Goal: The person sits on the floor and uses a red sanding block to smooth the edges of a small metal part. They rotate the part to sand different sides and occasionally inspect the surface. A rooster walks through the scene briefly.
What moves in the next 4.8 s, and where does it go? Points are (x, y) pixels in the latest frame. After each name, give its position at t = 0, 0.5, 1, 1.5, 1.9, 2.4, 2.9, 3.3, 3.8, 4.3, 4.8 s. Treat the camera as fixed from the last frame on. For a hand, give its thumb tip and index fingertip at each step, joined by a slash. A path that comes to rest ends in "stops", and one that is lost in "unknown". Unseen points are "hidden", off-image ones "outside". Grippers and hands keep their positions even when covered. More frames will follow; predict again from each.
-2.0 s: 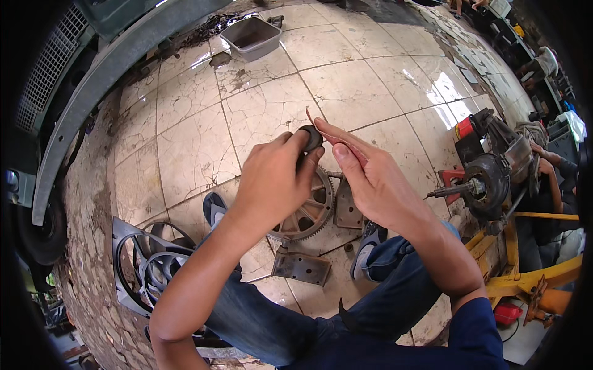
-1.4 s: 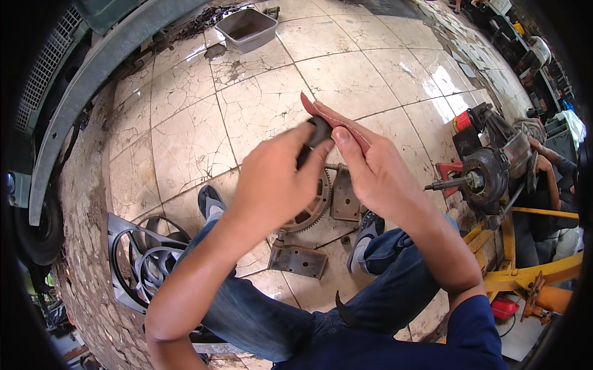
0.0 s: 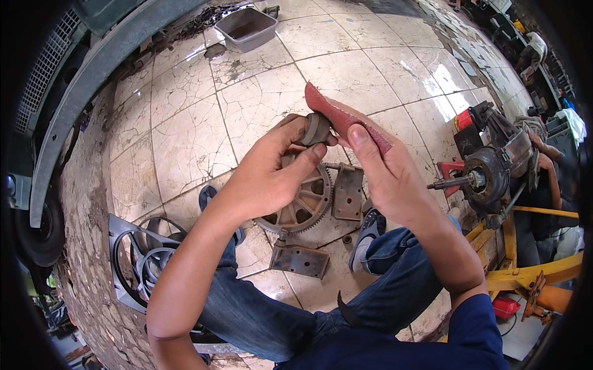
red sandpaper sheet: (342, 118) (329, 131) (323, 128) (317, 129) (320, 130) (320, 131) (331, 122) (326, 123) (325, 122) (324, 122) (332, 121)
small dark round metal part: (315, 129) (307, 135) (317, 149) (311, 147) (307, 143) (318, 154) (311, 130) (326, 149) (305, 128) (325, 148) (317, 131)
left hand: (323, 150)/(326, 136) (314, 155)/(303, 141) (322, 166)/(315, 151) (314, 170)/(310, 150) (311, 164)/(303, 148) (322, 167)/(310, 154) (319, 148)/(306, 140) (328, 167)/(321, 152) (314, 145)/(302, 138) (335, 163)/(320, 157) (330, 146)/(314, 148)
right hand: (349, 128)/(329, 108) (330, 135)/(315, 113) (327, 135)/(310, 114) (325, 135)/(305, 123) (327, 135)/(307, 123) (327, 139)/(307, 121) (336, 128)/(319, 109) (336, 130)/(315, 114) (333, 133)/(318, 117) (334, 133)/(320, 122) (339, 132)/(325, 118)

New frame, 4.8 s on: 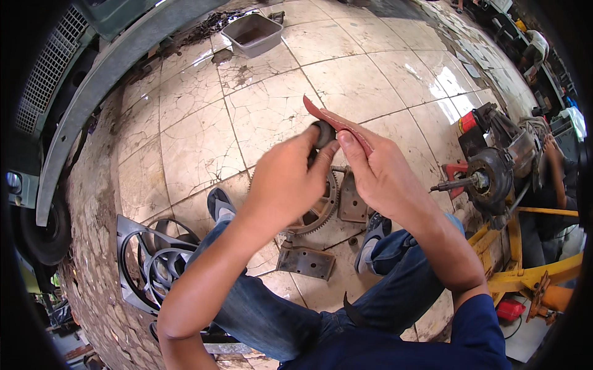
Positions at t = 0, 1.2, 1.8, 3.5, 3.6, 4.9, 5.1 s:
red sandpaper sheet: (335, 124) (332, 120) (335, 115) (335, 126) (333, 128) (353, 117) (338, 133)
left hand: (333, 148)/(318, 150) (331, 157)/(319, 146) (338, 153)/(323, 145) (331, 156)/(313, 152) (325, 150)/(307, 148) (329, 153)/(332, 139) (326, 154)/(322, 139)
right hand: (342, 134)/(329, 121) (341, 129)/(328, 126) (344, 124)/(333, 122) (344, 133)/(326, 128) (343, 134)/(325, 128) (353, 134)/(337, 101) (338, 145)/(328, 107)

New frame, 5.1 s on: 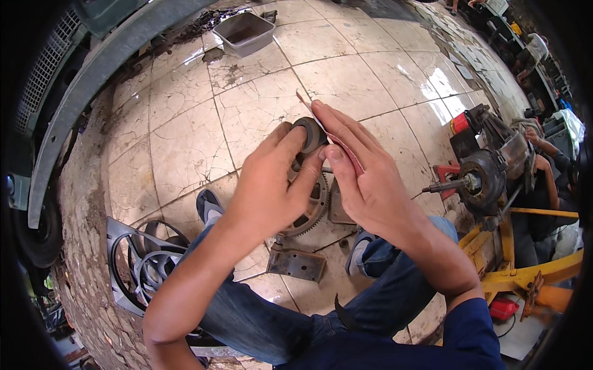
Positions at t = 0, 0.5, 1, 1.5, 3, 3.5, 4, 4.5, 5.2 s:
red sandpaper sheet: (332, 135) (329, 126) (355, 111) (337, 128) (361, 111) (332, 132) (321, 122) (316, 120) (315, 117)
small dark round metal part: (309, 134) (309, 129) (304, 120) (307, 124) (326, 136) (309, 135) (311, 142) (305, 136) (300, 127)
left hand: (319, 156)/(314, 141) (315, 146)/(304, 136) (312, 139)/(299, 129) (322, 148)/(310, 137) (332, 160)/(331, 147) (318, 156)/(305, 145) (313, 157)/(305, 146) (313, 151)/(303, 140) (308, 144)/(299, 135)
right hand: (331, 147)/(321, 108) (331, 138)/(319, 110) (347, 128)/(334, 93) (338, 133)/(319, 108) (376, 119)/(341, 100) (330, 145)/(319, 109) (321, 132)/(308, 112) (319, 132)/(305, 107) (318, 127)/(306, 105)

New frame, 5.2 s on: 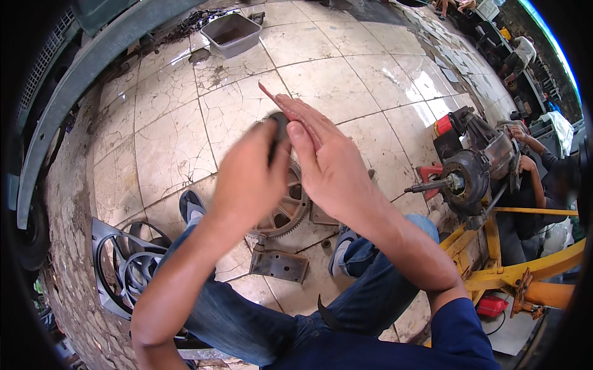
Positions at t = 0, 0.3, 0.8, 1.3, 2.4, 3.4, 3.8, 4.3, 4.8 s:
red sandpaper sheet: (292, 116) (292, 119) (298, 114) (299, 114) (325, 113) (303, 119) stops
small dark round metal part: (278, 127) (277, 128) (287, 132) (282, 127) (294, 141) (286, 130) (288, 130) (288, 131) (299, 143)
left hand: (285, 143)/(276, 134) (285, 142)/(275, 136) (293, 147)/(286, 140) (295, 146)/(282, 142) (302, 166)/(309, 151) (291, 147)/(280, 137) (297, 148)/(286, 140) (294, 149)/(283, 141) (299, 154)/(288, 149)
right hand: (293, 126)/(283, 104) (292, 131)/(284, 105) (296, 129)/(289, 101) (305, 123)/(296, 124) (345, 113)/(310, 111) (309, 126)/(294, 123) (310, 122)/(295, 115) (307, 124)/(294, 117) (305, 127)/(293, 118)

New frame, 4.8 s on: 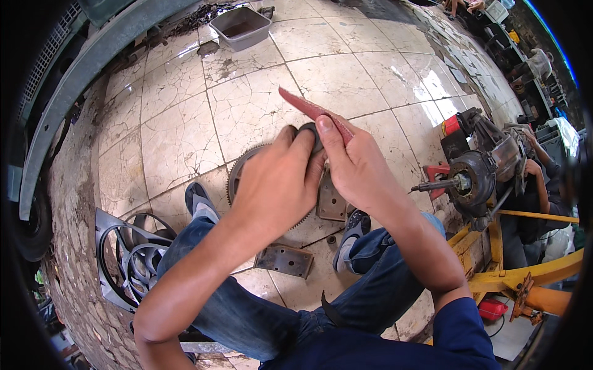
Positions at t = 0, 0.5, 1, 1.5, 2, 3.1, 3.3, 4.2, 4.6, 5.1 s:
red sandpaper sheet: (315, 112) (310, 114) (309, 115) (311, 112) (313, 111) (330, 120) (313, 121) (301, 124) (311, 114) (306, 120)
small dark round metal part: (311, 137) (294, 123) (286, 121) (288, 120) (305, 132) (301, 122) (297, 130) (284, 126) (302, 133) (294, 129)
left hand: (312, 148)/(299, 143) (304, 138)/(292, 134) (301, 136)/(288, 132) (297, 133)/(285, 132) (307, 145)/(296, 136) (304, 145)/(306, 136) (303, 150)/(297, 133) (297, 138)/(289, 138) (305, 143)/(297, 142) (304, 146)/(295, 141)
right hand: (319, 121)/(305, 112) (316, 122)/(301, 108) (315, 121)/(299, 112) (316, 122)/(304, 115) (319, 119)/(308, 114) (324, 133)/(312, 97) (312, 132)/(304, 105) (305, 130)/(299, 108) stops

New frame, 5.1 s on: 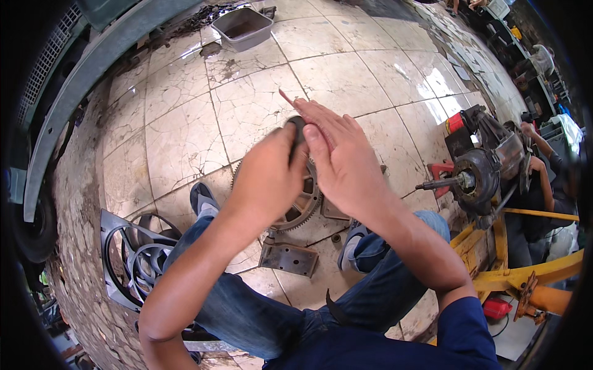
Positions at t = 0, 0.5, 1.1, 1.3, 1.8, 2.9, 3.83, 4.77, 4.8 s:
red sandpaper sheet: (308, 120) (310, 116) (309, 105) (306, 114) (302, 109) (331, 102) (336, 116) (317, 118) (317, 118)
small dark round metal part: (296, 129) (294, 126) (301, 125) (278, 108) (288, 122) (316, 125) (304, 120) (305, 133) (311, 140)
left hand: (307, 146)/(298, 140) (303, 142)/(292, 138) (308, 140)/(296, 131) (294, 122)/(284, 123) (294, 132)/(287, 132) (320, 147)/(320, 140) (310, 142)/(309, 126) (308, 147)/(300, 132) (313, 151)/(304, 135)
right hand: (309, 128)/(302, 106) (313, 126)/(303, 113) (314, 115)/(303, 103) (307, 124)/(300, 103) (306, 125)/(301, 98) (346, 97)/(322, 107) (334, 131)/(323, 91) (322, 126)/(310, 115) (323, 124)/(311, 116)

